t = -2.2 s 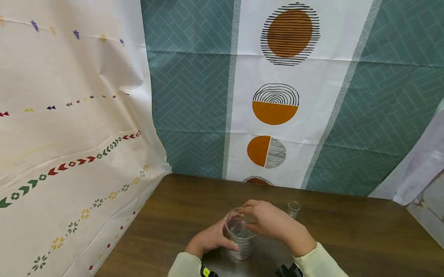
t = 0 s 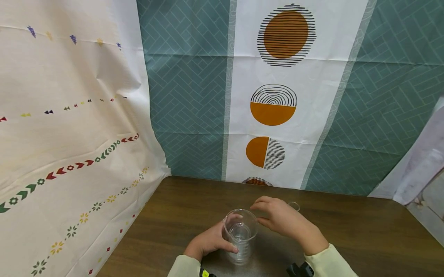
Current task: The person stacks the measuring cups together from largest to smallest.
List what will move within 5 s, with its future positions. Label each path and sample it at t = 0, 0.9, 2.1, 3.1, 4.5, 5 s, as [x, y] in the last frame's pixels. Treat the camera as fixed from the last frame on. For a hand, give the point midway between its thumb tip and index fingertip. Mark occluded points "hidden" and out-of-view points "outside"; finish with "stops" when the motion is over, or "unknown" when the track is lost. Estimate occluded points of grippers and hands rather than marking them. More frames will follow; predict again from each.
right hand: [252, 217] [258, 216] [267, 212] [275, 209] [285, 208] [286, 207]

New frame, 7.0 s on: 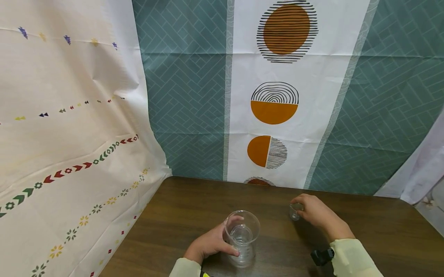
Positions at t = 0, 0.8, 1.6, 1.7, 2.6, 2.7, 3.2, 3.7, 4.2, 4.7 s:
smallest clear measuring cup: [296, 212] [295, 212] [297, 213] [296, 213] [294, 212] [293, 212] [293, 213] [291, 213] [290, 213] [286, 212]
right hand: [292, 209] [292, 209] [293, 211] [293, 211] [290, 208] [290, 208] [289, 208] [287, 208] [286, 208] [282, 208]

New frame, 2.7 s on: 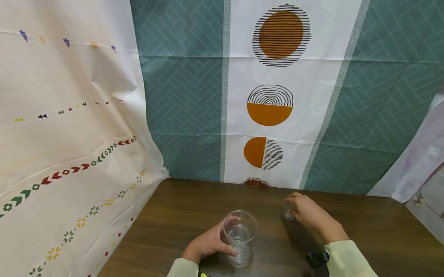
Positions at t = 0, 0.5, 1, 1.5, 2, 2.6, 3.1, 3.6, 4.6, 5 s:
smallest clear measuring cup: [289, 211] [288, 212] [287, 211] [285, 211] [282, 211] [279, 210] [275, 210] [271, 211] [259, 213] [254, 216]
right hand: [285, 207] [285, 208] [283, 207] [281, 207] [278, 207] [275, 206] [271, 206] [267, 207] [255, 210] [249, 214]

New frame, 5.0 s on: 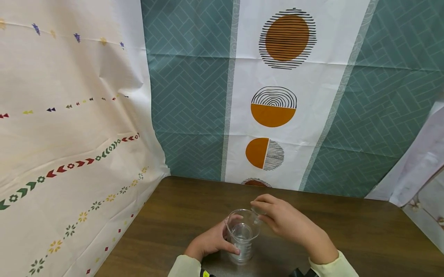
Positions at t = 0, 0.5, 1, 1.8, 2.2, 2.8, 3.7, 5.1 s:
smallest clear measuring cup: [257, 215] [249, 218] [245, 224] [238, 228] stops
right hand: [253, 213] [247, 218] [242, 223] [237, 225] [236, 228] [237, 233] stops

